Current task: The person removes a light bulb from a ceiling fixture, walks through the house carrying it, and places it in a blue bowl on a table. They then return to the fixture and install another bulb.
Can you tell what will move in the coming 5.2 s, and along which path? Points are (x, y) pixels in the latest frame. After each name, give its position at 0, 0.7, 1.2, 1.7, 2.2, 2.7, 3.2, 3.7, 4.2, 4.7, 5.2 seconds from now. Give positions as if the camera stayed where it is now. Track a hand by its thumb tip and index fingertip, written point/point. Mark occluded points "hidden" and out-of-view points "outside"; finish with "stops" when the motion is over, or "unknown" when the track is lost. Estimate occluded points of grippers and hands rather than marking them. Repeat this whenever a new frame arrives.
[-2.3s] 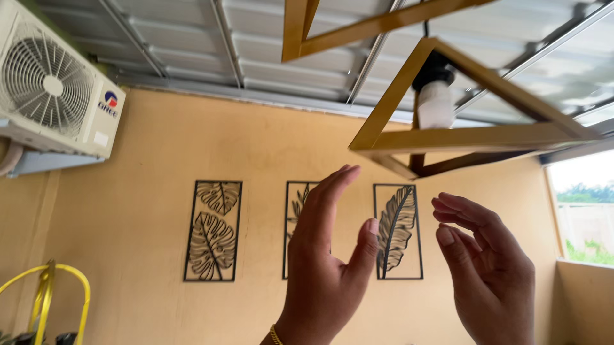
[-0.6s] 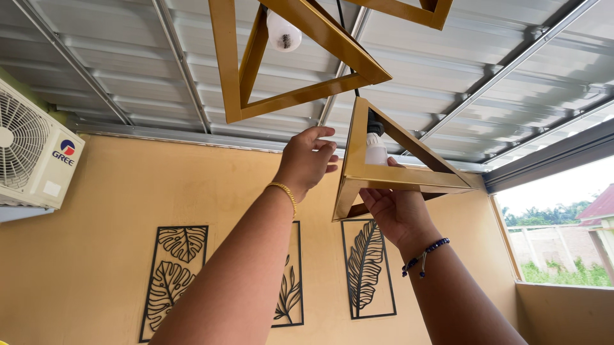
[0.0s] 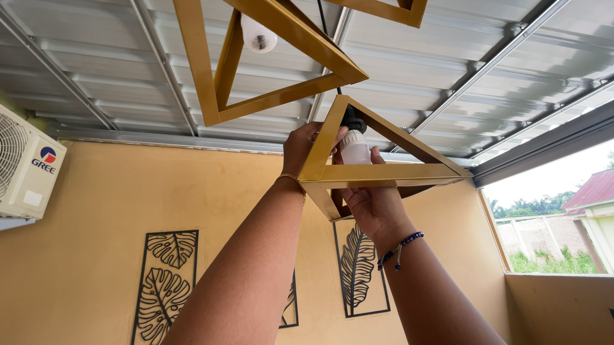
left hand: (344, 133)/(335, 141) (348, 119)/(334, 132) (350, 118)/(335, 130) (353, 116)/(334, 121) (355, 116)/(334, 122) (351, 117)/(332, 126) (350, 118)/(333, 126) (347, 119)/(332, 128) stops
right hand: (377, 150)/(352, 155) (361, 153)/(349, 151) (370, 150)/(342, 160) (367, 147)/(349, 158) (385, 148)/(347, 159) (361, 154)/(350, 162) (370, 153)/(350, 158) (363, 158)/(347, 164) (376, 155)/(358, 154) (352, 160)/(341, 160) (356, 159)/(347, 163)

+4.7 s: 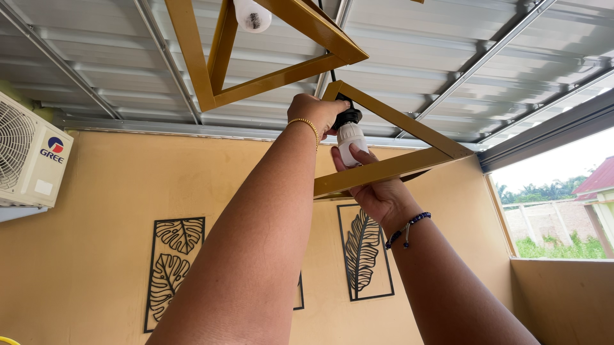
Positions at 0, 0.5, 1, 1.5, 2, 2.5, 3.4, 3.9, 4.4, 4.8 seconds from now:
small white light bulb: (351, 144) (352, 144) (352, 146) (354, 146) (353, 156) (362, 224) outside outside outside outside
left hand: (349, 102)/(336, 112) (350, 103)/(337, 114) (351, 104)/(337, 114) (352, 104)/(338, 115) (349, 107)/(332, 120) (341, 126)/(308, 110) outside outside outside outside
right hand: (356, 145)/(345, 145) (360, 143)/(351, 148) (367, 143)/(352, 151) (376, 144)/(355, 149) (363, 161)/(353, 161) (373, 234)/(365, 218) outside outside outside outside

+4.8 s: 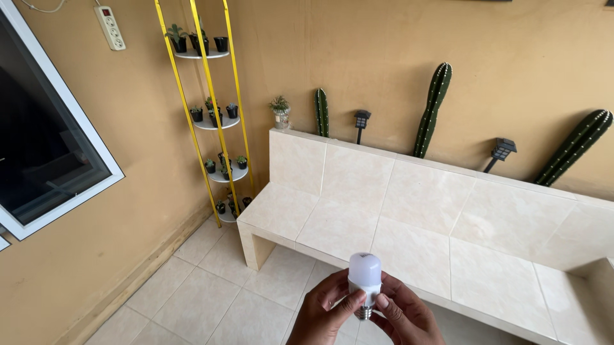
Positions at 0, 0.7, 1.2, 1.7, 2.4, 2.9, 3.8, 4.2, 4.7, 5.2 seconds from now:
small white light bulb: (365, 283) outside outside hidden hidden hidden hidden hidden hidden hidden
left hand: (360, 290)/(359, 274) outside outside unknown
right hand: (381, 290)/(375, 276) outside outside unknown

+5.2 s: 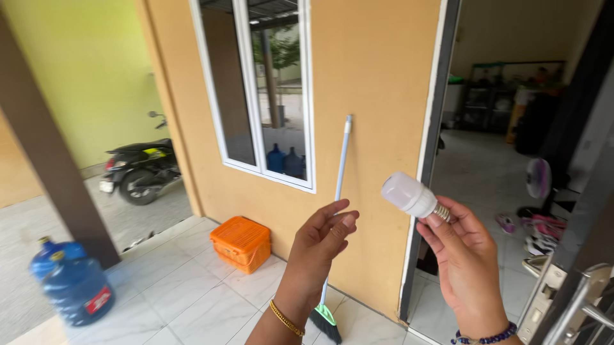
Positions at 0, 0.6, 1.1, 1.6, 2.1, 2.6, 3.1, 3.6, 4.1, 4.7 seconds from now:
small white light bulb: (413, 197) (425, 134) (493, 101) (533, 120) (582, 110) (550, 94) (529, 77) (496, 70) (461, 70) (422, 69)
left hand: (348, 221)/(348, 206) (365, 162)/(369, 157) (431, 125)/(437, 121) (515, 112)/(528, 111) (573, 103)/(580, 101) (547, 93)/(547, 92) (527, 75)/(528, 75) (495, 70)/(492, 70) (458, 73)/(453, 74) (419, 71)/(414, 73)
right hand: (436, 219)/(435, 200) (437, 146)/(439, 140) (490, 112)/(495, 108) (530, 131)/(539, 128) (587, 120)/(595, 117) (556, 105)/(558, 104) (534, 86)/(534, 85) (498, 79)/(496, 78) (461, 80)/(457, 80) (420, 78)/(416, 79)

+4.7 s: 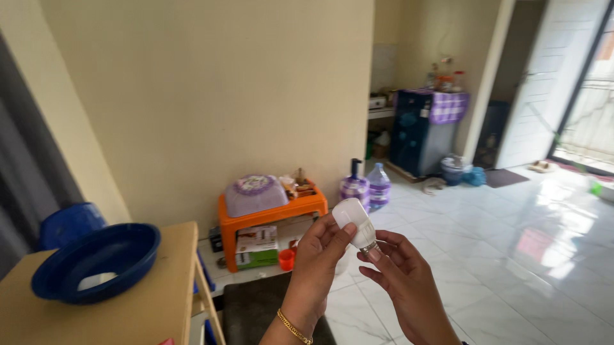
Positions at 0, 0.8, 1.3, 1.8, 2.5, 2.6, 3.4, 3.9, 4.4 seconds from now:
small white light bulb: (356, 225) (214, 176) (121, 217) (82, 280) (84, 282) (84, 282) hidden hidden hidden
left hand: (351, 225)/(351, 216) (210, 180)/(198, 176) (74, 228)/(53, 232) (43, 278)/(19, 283) (73, 263)/(53, 267) (78, 257)/(58, 261) outside unknown
right hand: (375, 251)/(373, 237) (227, 193)/(220, 192) (136, 224)/(132, 226) (95, 285)/(98, 284) (101, 273)/(97, 274) (102, 248)/(96, 250) (10, 309)/outside unknown

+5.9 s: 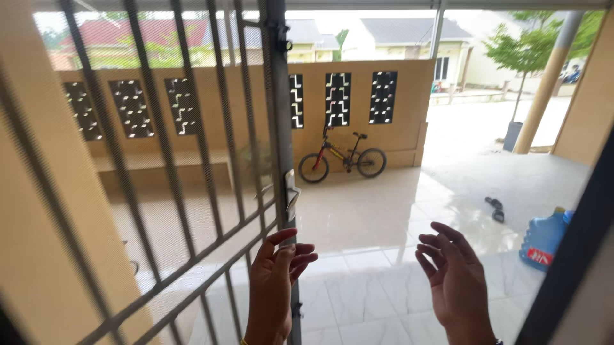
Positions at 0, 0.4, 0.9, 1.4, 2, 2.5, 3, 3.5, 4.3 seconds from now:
left hand: (289, 244)/(296, 228) (332, 189)/(336, 177) (370, 141)/(374, 137) (350, 132)/(351, 129) (273, 128)/(269, 125) (219, 151)/(207, 152) (194, 150)/(185, 151) (136, 137)/(129, 136) (121, 160)/(119, 159)
right hand: (443, 236)/(435, 225) (431, 185)/(426, 172) (450, 159)/(450, 154) (406, 133)/(402, 130) (313, 128)/(307, 127) (251, 134)/(242, 134) (202, 138)/(193, 139) (171, 135)/(164, 135) (154, 155)/(151, 155)

